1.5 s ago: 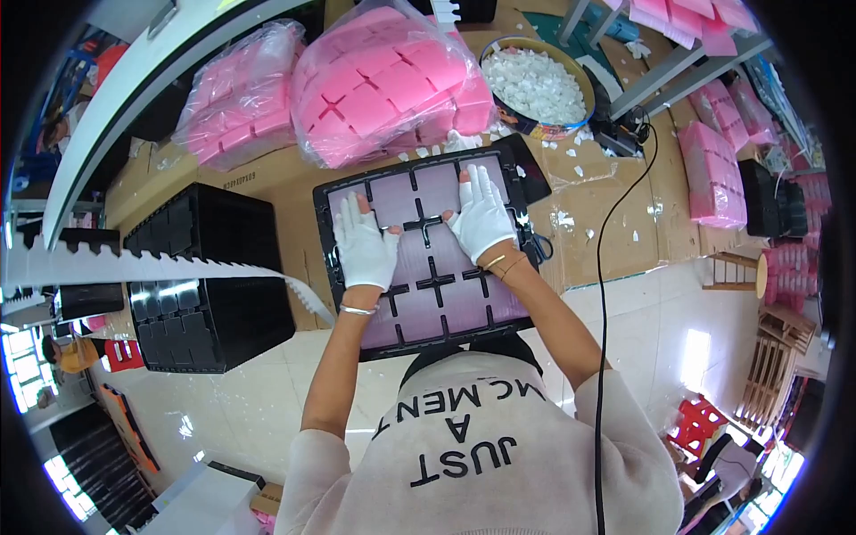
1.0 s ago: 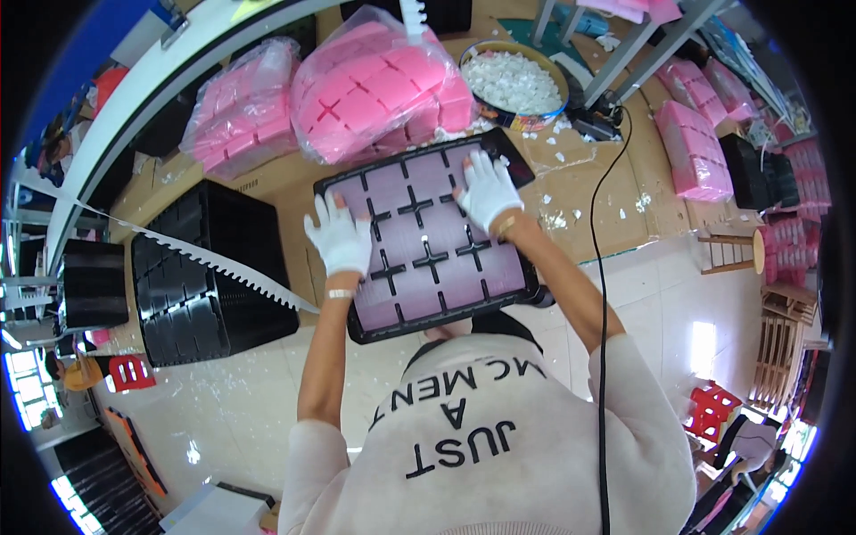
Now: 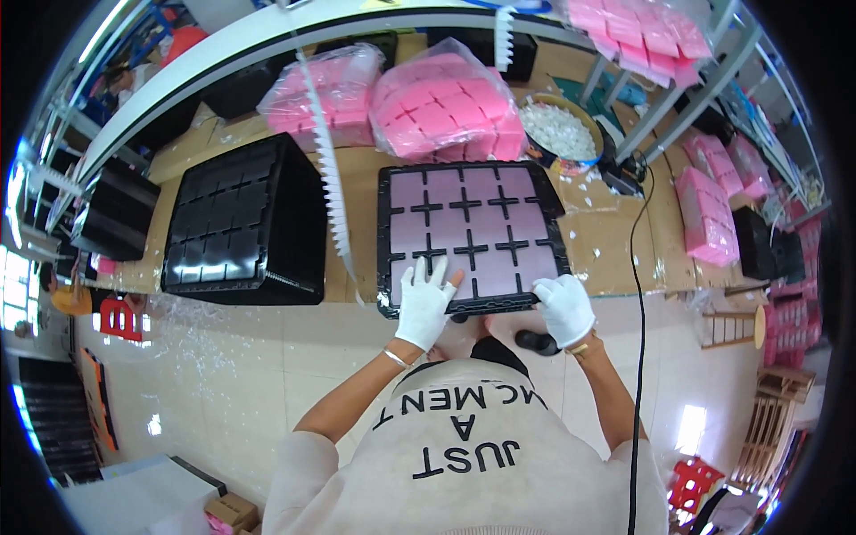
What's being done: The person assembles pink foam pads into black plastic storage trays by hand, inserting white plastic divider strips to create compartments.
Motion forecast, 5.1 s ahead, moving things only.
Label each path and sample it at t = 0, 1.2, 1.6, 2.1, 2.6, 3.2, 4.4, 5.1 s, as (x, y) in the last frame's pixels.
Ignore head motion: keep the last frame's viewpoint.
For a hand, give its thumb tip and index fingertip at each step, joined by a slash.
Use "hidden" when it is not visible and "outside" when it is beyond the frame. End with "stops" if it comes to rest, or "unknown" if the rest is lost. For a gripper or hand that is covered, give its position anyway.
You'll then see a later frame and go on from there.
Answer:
black plastic tray: (468, 230) (223, 226) (224, 216) (219, 225) stops
long white notched strip: (325, 154) (325, 154) (325, 154) (299, 166) (320, 183) (302, 193) (326, 192) (335, 223)
left hand: (454, 309)/(455, 269) (224, 281)/(205, 309) (219, 267)/(199, 294) (321, 283)/(321, 273) (392, 286)/(391, 281) (370, 289)/(372, 300) (388, 309)/(386, 319) (394, 312)/(393, 313)
right hand: (541, 303)/(538, 293) (285, 178)/(277, 162) (289, 161)/(278, 151) (339, 254)/(337, 257) (393, 260)/(389, 266) (409, 222)/(410, 221) (403, 185)/(404, 184) (409, 306)/(406, 298)

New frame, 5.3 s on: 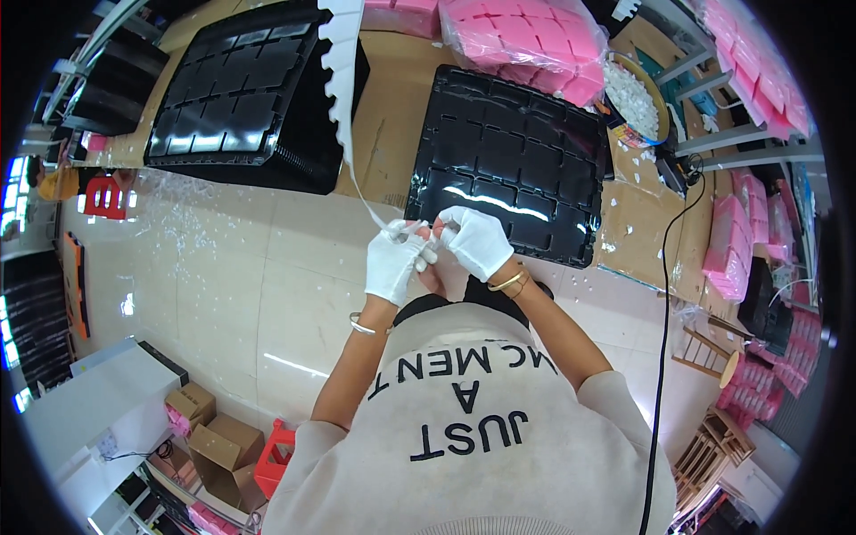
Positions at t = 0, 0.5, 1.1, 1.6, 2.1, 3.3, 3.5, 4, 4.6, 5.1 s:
long white notched strip: (342, 114) (477, 123) (431, 126) (420, 141) (385, 131) (433, 132) (400, 142) (514, 140) (452, 74) (183, 204)
left hand: (424, 228)/(424, 230) (392, 243)/(392, 255) (418, 219)/(411, 235) (421, 228)/(412, 241) (468, 247)/(470, 245) (495, 276)/(490, 271) (507, 266)/(497, 255) (521, 263)/(522, 259) (493, 226)/(489, 231) (358, 247)/(352, 248)
right hand: (440, 229)/(439, 226) (442, 208)/(449, 203) (439, 203)/(442, 202) (445, 233)/(446, 232) (488, 246)/(487, 241) (558, 238)/(559, 239) (550, 271)/(550, 269) (549, 262)/(546, 256) (576, 197)/(579, 200) (576, 131)/(582, 130)

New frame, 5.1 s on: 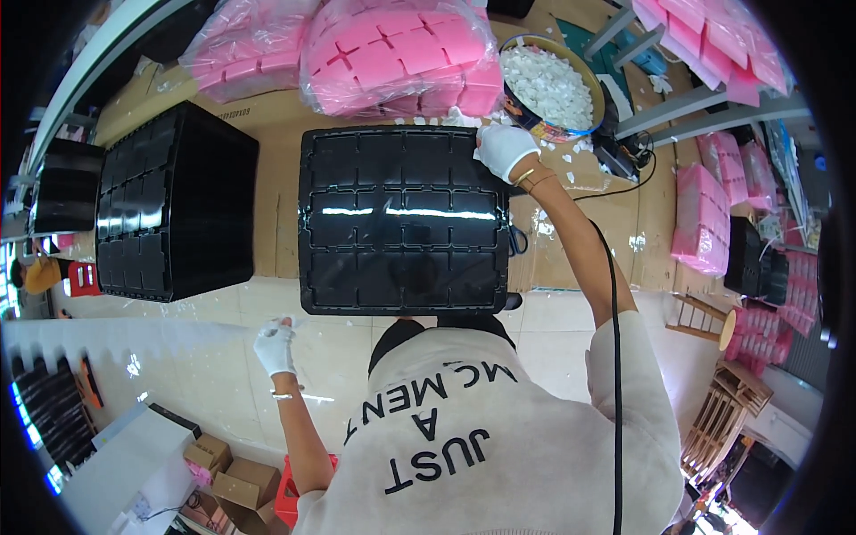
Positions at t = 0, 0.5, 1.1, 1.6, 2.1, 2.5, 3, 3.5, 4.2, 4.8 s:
pink slotted foam pad: hidden hidden hidden (388, 34) (390, 43) (394, 44) (401, 78) (397, 208) (397, 217) (401, 215)
long white notched strip: (134, 337) (134, 291) (171, 226) stops
left hand: (288, 321)/(285, 321) (284, 284)/(280, 286) (275, 306)/(274, 304) (345, 91)/(340, 78) (331, 99)/(326, 93) (333, 87)/(332, 85) (316, 120)/(320, 114) (328, 250)/(332, 249) (355, 266)/(353, 252) (381, 241)/(381, 217)
right hand: (480, 148)/(487, 145) (476, 156)/(481, 156) (488, 152)/(494, 145) (551, 95)/(548, 83) (461, 59)/(461, 58) (460, 54)/(460, 55) (486, 115)/(485, 113) (479, 268)/(478, 267) (474, 265)/(472, 242) (481, 169)/(488, 170)

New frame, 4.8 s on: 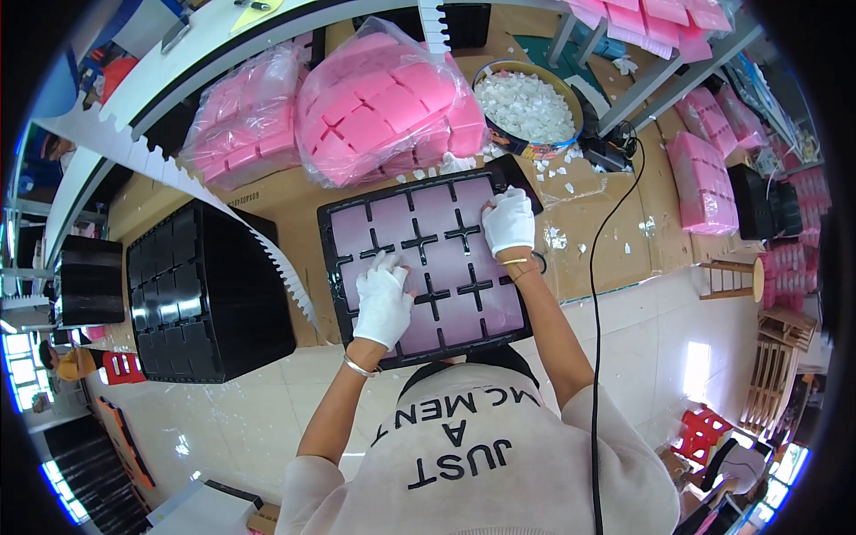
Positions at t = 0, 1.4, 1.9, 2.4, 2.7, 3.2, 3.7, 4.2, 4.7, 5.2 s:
black plastic tray: (425, 267) (425, 267) (425, 267) (429, 275) (411, 303) (142, 365) (159, 335) (151, 335) (160, 364) (160, 364)
long white notched strip: (214, 201) (214, 201) (214, 201) (214, 201) (214, 201) (214, 201) (214, 201) (214, 201) (225, 283) (272, 320)
left hand: (412, 294)/(407, 272) (418, 357)/(406, 318) (396, 363)/(382, 331) (427, 368)/(407, 329) (397, 348)/(413, 330) (193, 430)/(194, 421) (191, 361)/(186, 374) (189, 360)/(180, 370) (310, 347)/(300, 329) (352, 368)/(379, 369)
right hand: (487, 206)/(495, 206) (471, 334)/(491, 296) (490, 342)/(497, 306) (507, 339)/(501, 327) (510, 346)/(499, 338) (435, 197)/(420, 158) (214, 246)/(200, 235) (209, 230)/(198, 223) (293, 331)/(306, 334) (325, 326)/(333, 332)

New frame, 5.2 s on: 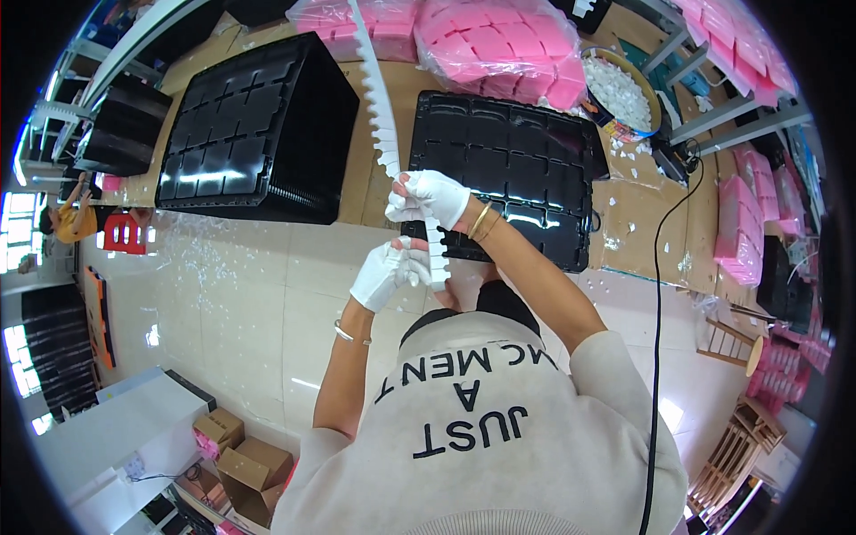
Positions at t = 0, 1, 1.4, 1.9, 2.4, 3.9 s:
long white notched strip: (383, 120) (304, 102) (281, 114) (248, 110) (300, 100) (466, 142)
left hand: (406, 238)/(431, 250) (401, 239)/(401, 237) (384, 273)/(383, 277) (396, 265)/(394, 264) (398, 260)/(396, 255) (411, 281)/(407, 284)
right hand: (397, 183)/(402, 194) (448, 179)/(452, 178) (443, 109)/(445, 110) (442, 112)/(444, 110) (443, 118)/(446, 119) (437, 229)/(442, 224)

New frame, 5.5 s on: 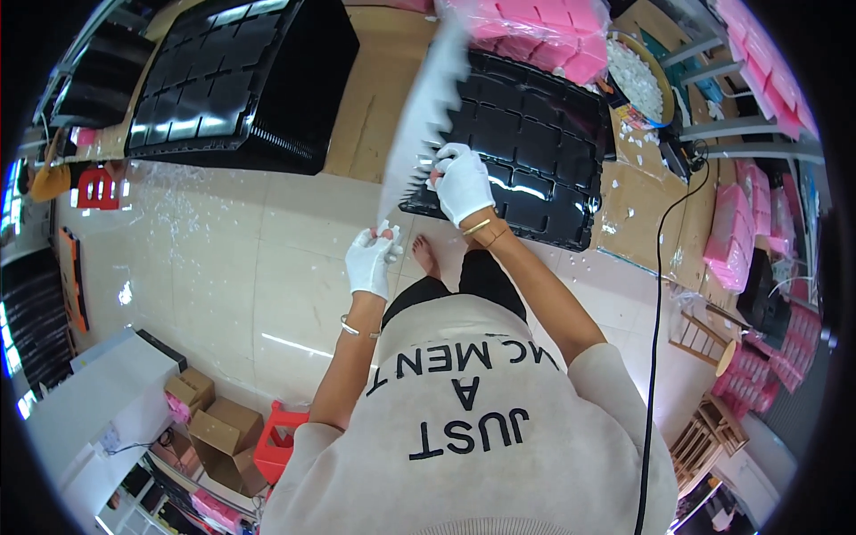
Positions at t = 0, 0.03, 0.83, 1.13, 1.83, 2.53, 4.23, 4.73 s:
long white notched strip: (425, 114) (456, 107) (377, 135) (432, 126) (338, 105) (338, 111) (454, 131) (396, 103)
left hand: (387, 230)/(386, 228) (389, 231)/(388, 229) (393, 228)/(394, 221) (421, 217)/(423, 203) (416, 202)/(415, 197) (462, 243)/(462, 244) (542, 259)/(537, 258) (501, 241)/(502, 239)
right hand: (437, 177)/(436, 178) (440, 176)/(439, 177) (443, 210)/(447, 206) (444, 214)/(442, 203) (456, 221)/(456, 212) (533, 232)/(532, 225) (558, 258)/(556, 246) (571, 219)/(575, 220)

